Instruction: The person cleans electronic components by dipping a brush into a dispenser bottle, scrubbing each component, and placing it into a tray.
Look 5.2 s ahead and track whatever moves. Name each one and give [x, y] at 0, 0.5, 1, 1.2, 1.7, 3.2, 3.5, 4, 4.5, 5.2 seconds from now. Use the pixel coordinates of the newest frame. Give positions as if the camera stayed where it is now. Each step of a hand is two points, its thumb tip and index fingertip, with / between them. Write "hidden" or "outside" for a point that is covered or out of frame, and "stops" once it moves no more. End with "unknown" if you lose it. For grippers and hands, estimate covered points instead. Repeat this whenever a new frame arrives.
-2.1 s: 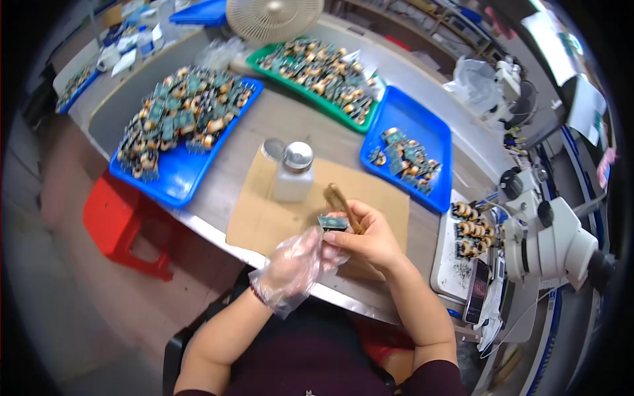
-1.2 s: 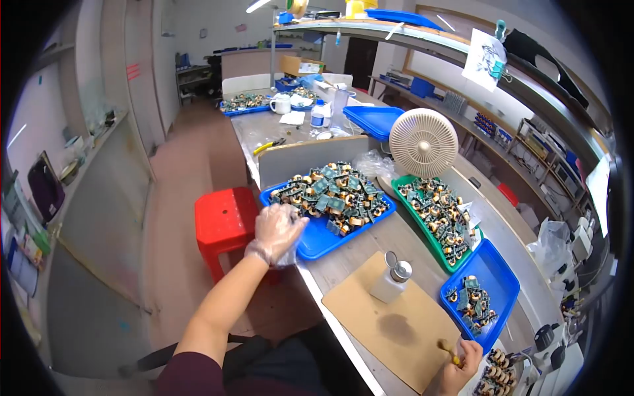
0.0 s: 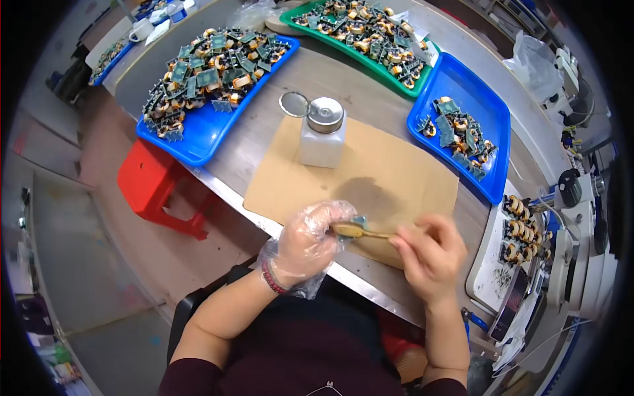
wooden cleaning brush: [374, 235] [438, 211] [438, 290] [413, 293] [411, 288] [412, 210] [421, 205] [430, 199] [442, 208] [418, 215]
green circuit board with coil: [353, 225] [349, 222] [374, 229] [384, 238] [401, 235] [348, 217] [350, 217] [348, 217] [349, 208] [355, 224]
left hand: [333, 233]/[350, 215] [345, 231]/[346, 215] [379, 250]/[378, 233] [387, 255]/[389, 239] [402, 265]/[393, 234] [352, 234]/[347, 206] [352, 231]/[347, 205] [356, 236]/[335, 191] [348, 215]/[355, 193] [342, 224]/[343, 205]
right hand: [405, 235]/[410, 229] [448, 215]/[453, 214] [395, 262]/[426, 232] [383, 267]/[403, 226] [389, 254]/[408, 231] [425, 217]/[428, 207] [432, 212]/[436, 205] [439, 207]/[443, 200] [453, 219]/[458, 211] [427, 222]/[432, 216]

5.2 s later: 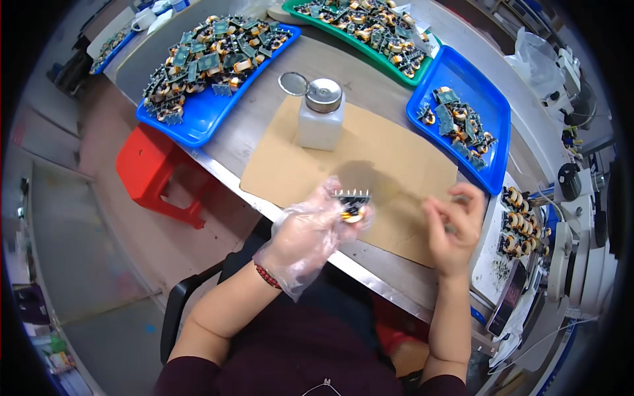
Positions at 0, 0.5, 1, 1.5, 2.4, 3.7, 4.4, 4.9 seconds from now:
wooden cleaning brush: [416, 199] [471, 199] [470, 123] [475, 169] [480, 183] [446, 195] [442, 187] [406, 201]
green circuit board with coil: [352, 205] [351, 213] [455, 117] hidden hidden hidden hidden hidden
green circuit board with coil: [172, 115] [172, 115] hidden hidden [253, 138] [364, 208] [354, 200] [356, 204]
left hand: [338, 204]/[340, 185] [332, 216]/[337, 184] [321, 215]/[318, 192] [179, 118]/[165, 111] [253, 152]/[254, 127] [338, 218]/[375, 188] [356, 215]/[344, 162] [359, 220]/[347, 168]
right hand: [426, 207]/[430, 201] [429, 216]/[446, 176] [455, 136]/[464, 126] [461, 191]/[472, 171] [449, 197]/[456, 187] [427, 210]/[438, 187] [445, 203]/[440, 189] [417, 213]/[420, 200]

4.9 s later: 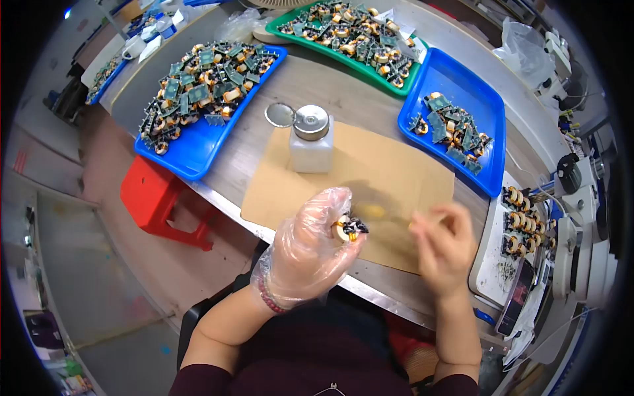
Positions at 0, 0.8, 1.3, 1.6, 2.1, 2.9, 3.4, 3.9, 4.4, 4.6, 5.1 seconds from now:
wooden cleaning brush: [401, 219] [382, 168] [372, 202] [373, 201] [352, 208] [355, 207] [383, 190] [422, 189] [421, 194] [423, 193] [391, 205]
green circuit board with coil: [350, 229] [322, 209] [324, 209] [324, 209] [324, 212] [325, 212] [325, 208] [323, 209] [331, 210] [320, 212] [329, 217]
left hand: [355, 243]/[338, 195] [326, 227]/[320, 198] [325, 220]/[320, 199] [322, 220]/[321, 202] [322, 219]/[320, 204] [321, 217]/[320, 198] [321, 213]/[320, 195] [342, 240]/[302, 183] [325, 215]/[323, 192] [318, 224]/[310, 198] [332, 233]/[327, 203]
right hand: [413, 230]/[415, 217] [399, 178]/[400, 165] [383, 205]/[385, 198] [386, 203]/[390, 196] [369, 212]/[370, 203] [372, 212]/[376, 205] [407, 205]/[415, 199] [436, 196]/[439, 194] [434, 201]/[439, 197] [434, 201]/[439, 196] [405, 213]/[409, 207]

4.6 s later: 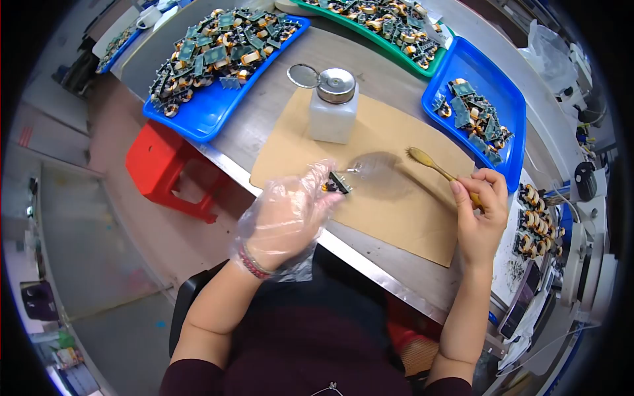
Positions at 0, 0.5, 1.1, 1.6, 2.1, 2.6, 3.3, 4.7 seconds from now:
wooden cleaning brush: [445, 174] [412, 183] [405, 186] [431, 176] [429, 175] [358, 183] [452, 164] [482, 190]
green circuit board with coil: [336, 183] [346, 189] [347, 191] [347, 189] [349, 187] [378, 183] hidden hidden
left hand: [333, 195]/[327, 167] [346, 207]/[344, 174] [347, 202]/[342, 176] [347, 199]/[346, 177] [353, 206]/[347, 178] [223, 160]/[200, 116] [217, 105]/[212, 90] [281, 195]/[311, 141]
right hand: [456, 184]/[462, 180] [426, 193]/[431, 187] [421, 190]/[425, 187] [442, 187]/[445, 186] [441, 178]/[445, 177] [361, 196]/[376, 176] [457, 180]/[478, 152] [465, 186]/[478, 163]

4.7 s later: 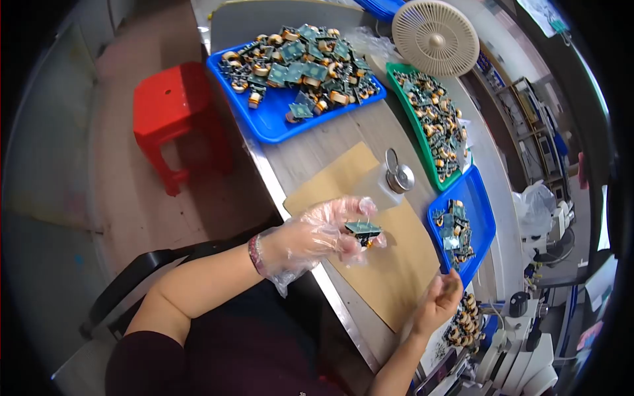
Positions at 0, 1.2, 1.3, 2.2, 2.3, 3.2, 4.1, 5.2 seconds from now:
wooden cleaning brush: [446, 287] [435, 296] [435, 296] [429, 222] [396, 252] [377, 260] [437, 200] [408, 268]
green circuit board with coil: [363, 233] [369, 256] [369, 259] [359, 241] [359, 243] [364, 246] stops
left hand: [354, 246]/[379, 214] [365, 269]/[376, 237] [363, 269]/[377, 239] [353, 242]/[366, 213] [353, 243]/[369, 214] [343, 239]/[366, 227] [349, 244]/[372, 230] [344, 239]/[380, 222]
right hand: [436, 280]/[451, 269] [425, 281]/[442, 269] [425, 281]/[441, 270] [438, 233]/[441, 223] [401, 259]/[408, 250] [387, 264]/[395, 258] [444, 208]/[449, 205] [410, 273]/[414, 269]

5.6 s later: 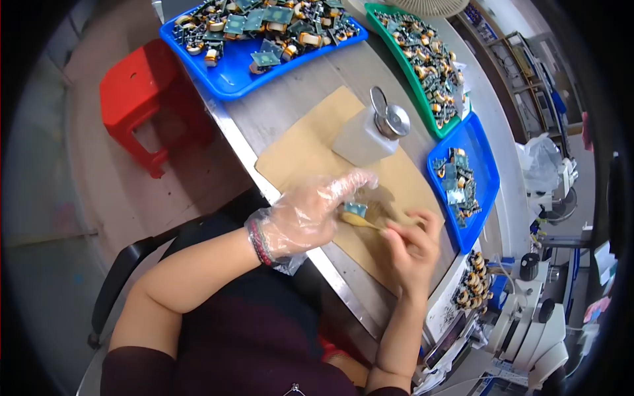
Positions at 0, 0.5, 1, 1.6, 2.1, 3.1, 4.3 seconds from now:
wooden cleaning brush: [377, 228] [424, 231] [447, 239] [443, 266] [427, 289] [413, 233] [422, 235]
green circuit board with coil: [354, 211] [354, 211] [384, 236] [391, 232] [399, 255] [369, 230] [369, 228]
left hand: [324, 201]/[363, 181] [336, 208]/[368, 168] [381, 257]/[388, 218] [378, 246]/[399, 208] [389, 247]/[407, 237] [343, 236]/[375, 195] [362, 236]/[368, 217]
right hand: [385, 232]/[391, 226] [430, 236]/[433, 236] [453, 249]/[443, 225] [391, 278]/[421, 227] [379, 275]/[410, 245] [399, 245]/[417, 220] [428, 245]/[433, 243]

